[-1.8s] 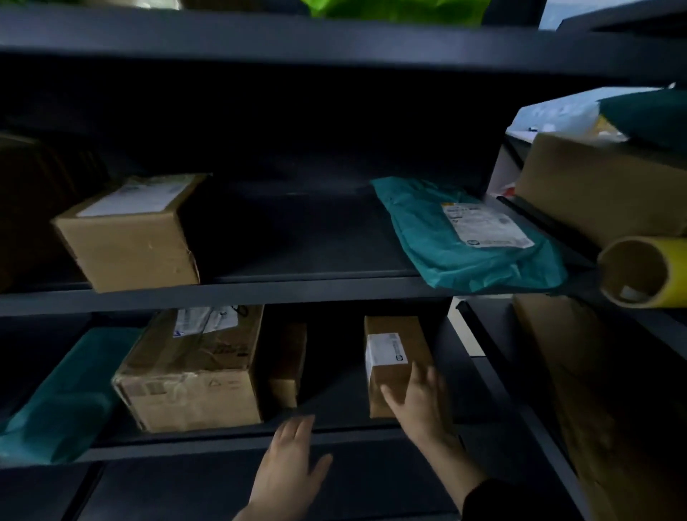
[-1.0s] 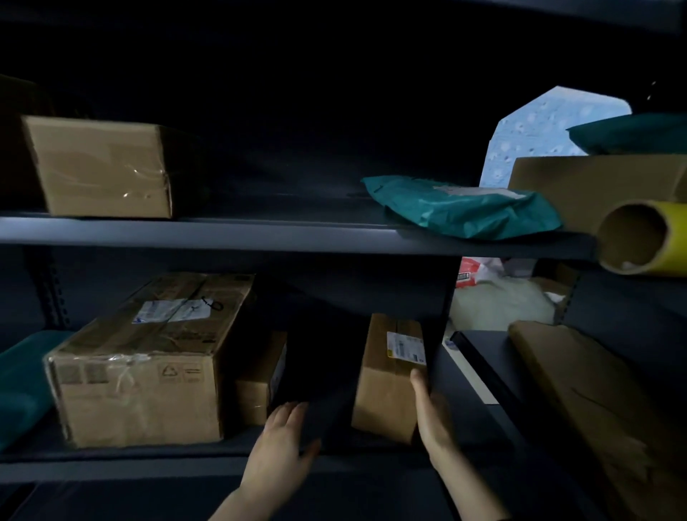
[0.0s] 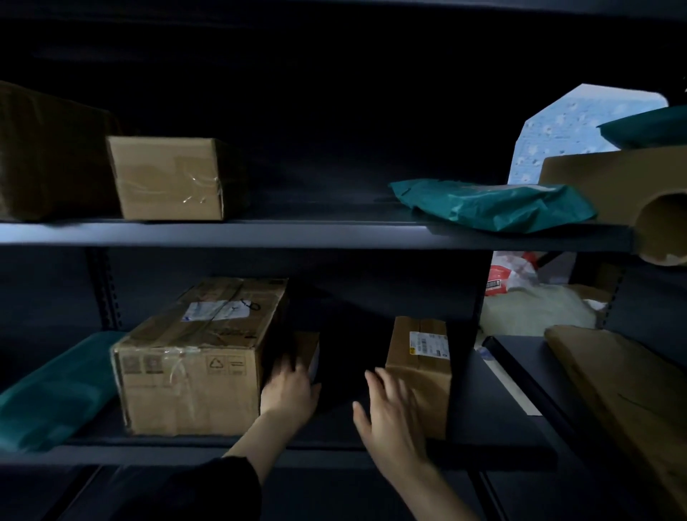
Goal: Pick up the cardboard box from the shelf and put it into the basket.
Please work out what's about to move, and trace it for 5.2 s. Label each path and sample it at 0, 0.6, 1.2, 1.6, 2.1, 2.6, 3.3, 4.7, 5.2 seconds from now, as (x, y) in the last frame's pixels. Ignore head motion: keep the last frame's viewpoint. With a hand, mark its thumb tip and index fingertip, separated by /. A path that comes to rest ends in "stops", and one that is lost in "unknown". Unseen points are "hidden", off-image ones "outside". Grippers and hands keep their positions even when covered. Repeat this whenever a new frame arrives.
small cardboard box with red-stamped label: (302, 358) (330, 388) (330, 381) (323, 378) (239, 310) outside outside (117, 356) (72, 357)
left hand: (319, 378)/(301, 351) (320, 399)/(301, 379) (317, 405)/(303, 387) (305, 391)/(288, 378) (179, 299)/(172, 300) unknown
right hand: (348, 419)/(360, 393) (353, 406)/(363, 377) (354, 400)/(348, 384) (363, 379)/(365, 366) (287, 269)/(313, 275) outside/(151, 141) outside (149, 367)/(208, 385) (159, 349)/(217, 363)

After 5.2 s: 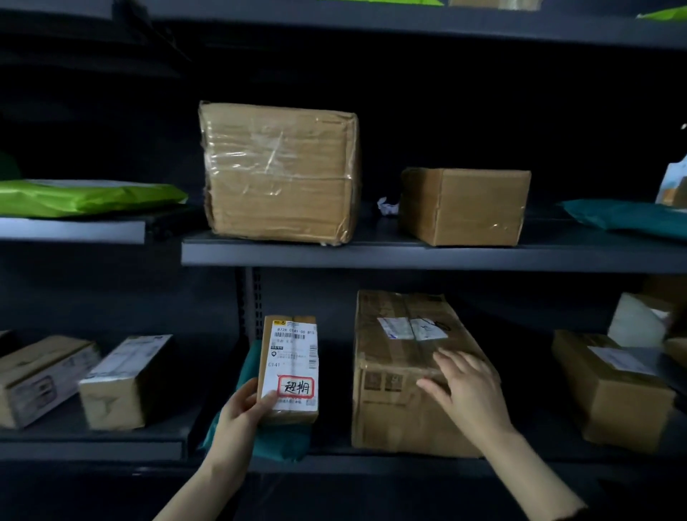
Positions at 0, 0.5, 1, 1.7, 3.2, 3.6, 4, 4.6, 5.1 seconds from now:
small cardboard box with red-stamped label: (290, 368) (196, 395) (146, 438) (177, 441) (144, 410) outside outside hidden outside
teal plastic mailer bag: (249, 414) (249, 414) (270, 376) (310, 395) (291, 377) stops
left hand: (276, 392)/(270, 377) (178, 425)/(182, 406) (121, 477)/(126, 453) (154, 479)/(159, 457) (118, 450)/(122, 431) outside unknown
right hand: (421, 365)/(440, 377) (239, 433)/(259, 405) (261, 397)/(258, 407) (311, 442)/(314, 439) (259, 396)/(276, 363) (92, 281)/(139, 255) outside unknown

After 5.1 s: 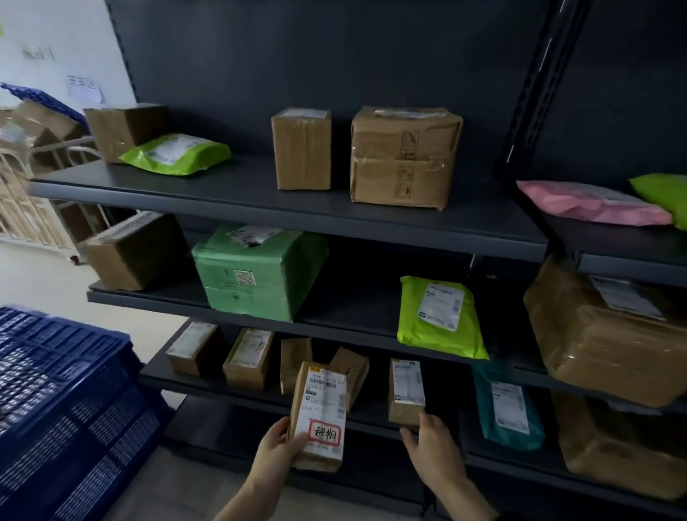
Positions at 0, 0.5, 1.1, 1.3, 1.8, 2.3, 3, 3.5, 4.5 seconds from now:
small cardboard box with red-stamped label: (320, 416) (329, 389) (327, 389) (324, 393) (303, 393) (289, 391) (289, 391) (310, 394) (269, 402)
small cardboard box with red-stamped label: (350, 371) (350, 371) (350, 371) (350, 371) (344, 382) (339, 373) (339, 383) (351, 389) (325, 396)
left hand: (309, 437)/(309, 426) (319, 405)/(316, 395) (321, 407)/(318, 387) (317, 411)/(315, 388) (295, 412)/(294, 393) (281, 411)/(278, 390) (281, 409)/(280, 392) (302, 411)/(303, 397) (260, 426)/(264, 419)
right hand: (401, 423)/(415, 405) (400, 410)/(412, 402) (388, 399)/(415, 387) (392, 399)/(421, 391) (342, 393)/(361, 384) (334, 381)/(347, 382) (334, 391)/(352, 382) (338, 405)/(362, 382) (312, 424)/(357, 386)

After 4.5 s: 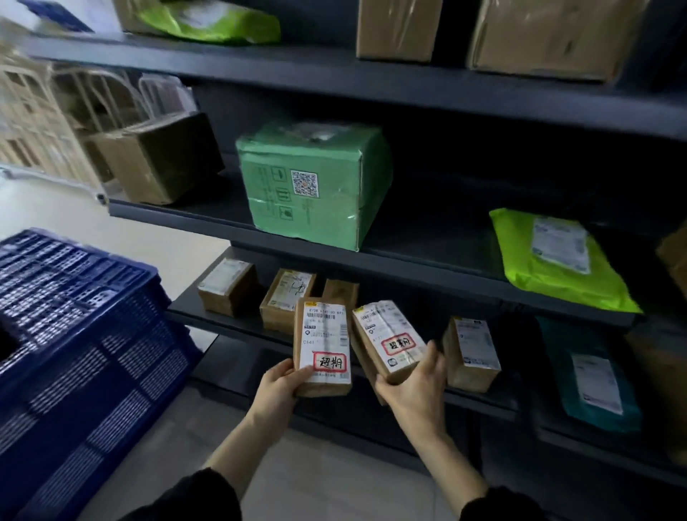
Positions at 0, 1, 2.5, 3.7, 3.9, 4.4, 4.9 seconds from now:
small cardboard box with red-stamped label: (323, 346) outside outside outside outside outside outside
small cardboard box with red-stamped label: (389, 346) outside outside outside outside outside outside

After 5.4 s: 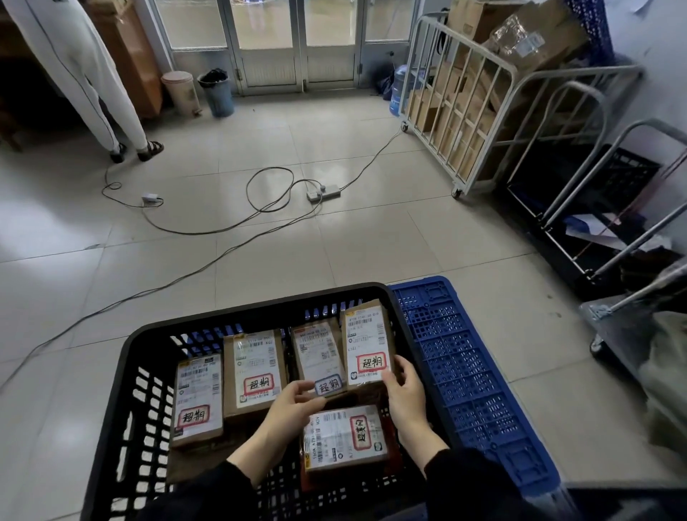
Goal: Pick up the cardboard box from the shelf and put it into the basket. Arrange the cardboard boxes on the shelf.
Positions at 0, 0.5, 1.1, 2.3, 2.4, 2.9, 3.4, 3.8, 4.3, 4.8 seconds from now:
small cardboard box with red-stamped label: (367, 344) (358, 342) (363, 357) (357, 366) (360, 365) (360, 365) (360, 365) hidden hidden hidden
left hand: (328, 402)/(318, 386) (308, 400)/(303, 386) (312, 394)/(307, 374) (293, 408)/(299, 380) (297, 406)/(304, 377) (358, 472)/(378, 431) outside outside outside outside
right hand: (384, 369)/(389, 353) (377, 362)/(377, 356) (385, 373)/(380, 369) (377, 385)/(371, 377) (379, 392)/(377, 381) outside/(500, 493) outside unknown

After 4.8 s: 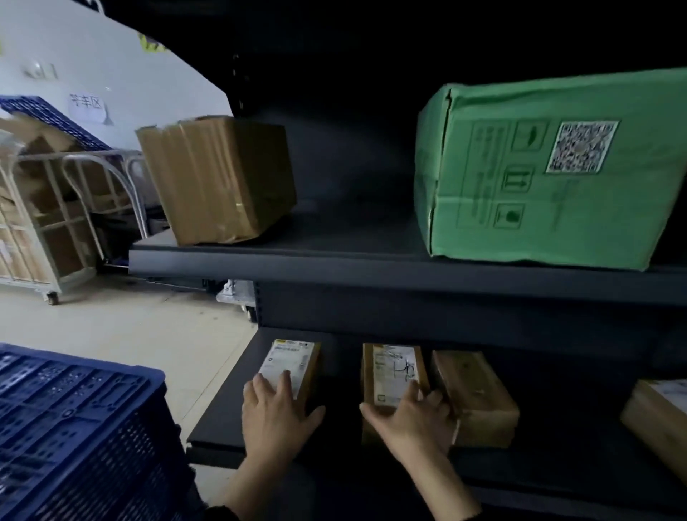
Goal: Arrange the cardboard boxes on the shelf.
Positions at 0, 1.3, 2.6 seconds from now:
small taped cardboard box with white label: (476, 396) (478, 394) (501, 422)
small cardboard box with scribbled label: (394, 387) (381, 395) (387, 408)
left hand: (324, 401)/(284, 365) (402, 464)/(395, 426) (503, 415)/(475, 387)
right hand: (361, 403)/(416, 380) (472, 407)/(497, 377) (526, 412)/(517, 402)

